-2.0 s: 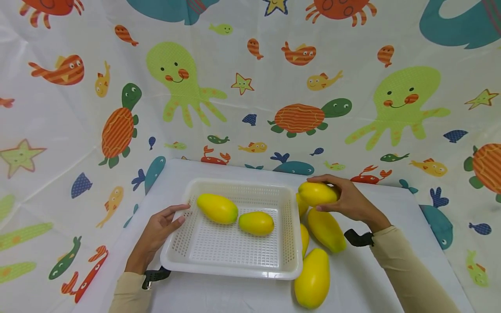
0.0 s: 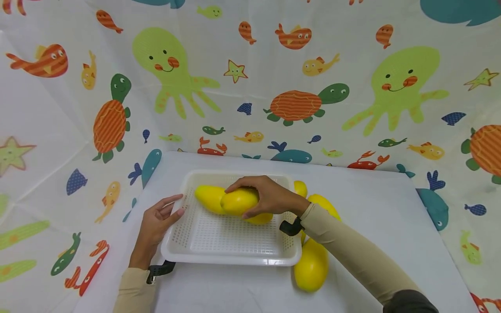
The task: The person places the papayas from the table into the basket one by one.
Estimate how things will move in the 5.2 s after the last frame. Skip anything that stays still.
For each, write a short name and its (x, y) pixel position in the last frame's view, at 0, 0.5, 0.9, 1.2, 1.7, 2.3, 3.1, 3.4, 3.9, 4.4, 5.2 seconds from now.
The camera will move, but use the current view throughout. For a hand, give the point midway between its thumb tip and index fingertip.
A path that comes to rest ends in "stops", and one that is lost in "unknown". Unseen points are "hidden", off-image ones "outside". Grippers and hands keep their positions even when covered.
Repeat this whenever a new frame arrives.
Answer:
small yellow papaya: (240, 202) (230, 207) (219, 213) (216, 216) (210, 223) (207, 229) (204, 235) stops
right hand: (229, 206) (218, 212) (208, 218) (205, 221) (200, 226) (195, 229) (191, 236) (191, 238) (191, 234) (193, 222) (243, 189)

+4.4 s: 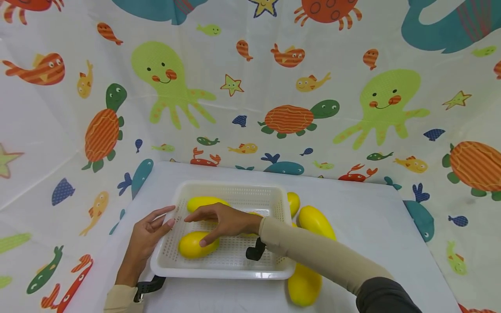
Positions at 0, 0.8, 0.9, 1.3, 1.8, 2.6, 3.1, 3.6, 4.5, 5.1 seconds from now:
large yellow papaya: (317, 225) (317, 225) (317, 225) (317, 225) (317, 225) (317, 225) (317, 225) (321, 229) (325, 222) (318, 209)
right hand: (187, 233) (239, 198) (248, 197) (279, 197) (296, 200) (311, 209) (311, 214) (308, 220) (312, 213) (305, 201)

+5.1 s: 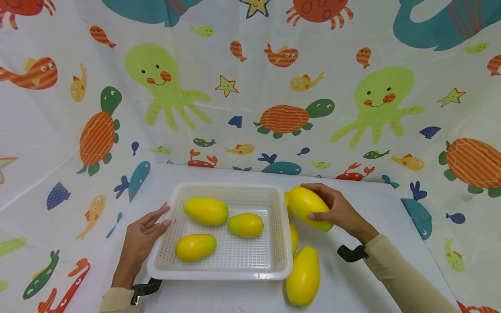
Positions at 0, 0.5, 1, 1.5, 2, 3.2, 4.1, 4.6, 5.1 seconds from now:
large yellow papaya: (309, 209) (295, 207) (278, 207) (263, 211) (250, 216) (235, 235) (232, 252) (234, 254) (236, 254)
right hand: (301, 201) (285, 200) (267, 201) (251, 206) (238, 211) (220, 232) (216, 250) (216, 252) (223, 224)

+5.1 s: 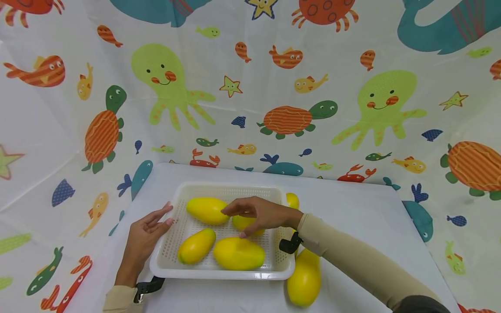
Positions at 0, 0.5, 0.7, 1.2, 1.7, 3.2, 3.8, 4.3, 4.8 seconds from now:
small yellow papaya: (292, 202) (292, 202) (292, 202) (292, 202) (293, 206) (285, 200) (263, 209) (248, 217) (239, 225)
right hand: (226, 224) (268, 184) (279, 183) (287, 194) (286, 205) (284, 195) (261, 204) (249, 213) (238, 221)

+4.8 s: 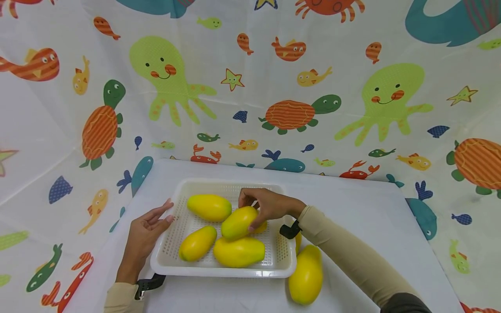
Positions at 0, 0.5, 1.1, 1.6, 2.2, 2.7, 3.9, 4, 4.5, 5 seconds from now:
small yellow papaya: (240, 223) (232, 222) stops
large yellow papaya: (305, 276) (305, 276) (305, 276) (305, 276) (305, 276) (305, 276) (305, 276) (307, 275) (309, 278) (320, 275)
right hand: (239, 219) (231, 220) (227, 222) (227, 223) (253, 197) (286, 199) (306, 255) (306, 260) (307, 274) (316, 268)

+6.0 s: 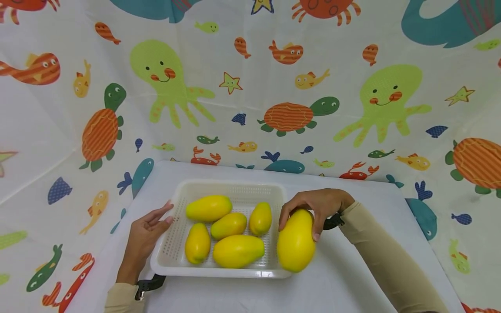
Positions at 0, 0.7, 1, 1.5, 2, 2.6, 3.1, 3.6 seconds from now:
large yellow papaya: (297, 241) (274, 239) (272, 241) stops
right hand: (292, 235) (268, 234) (264, 237) (261, 240) (261, 241) (259, 235) (274, 213) (293, 211)

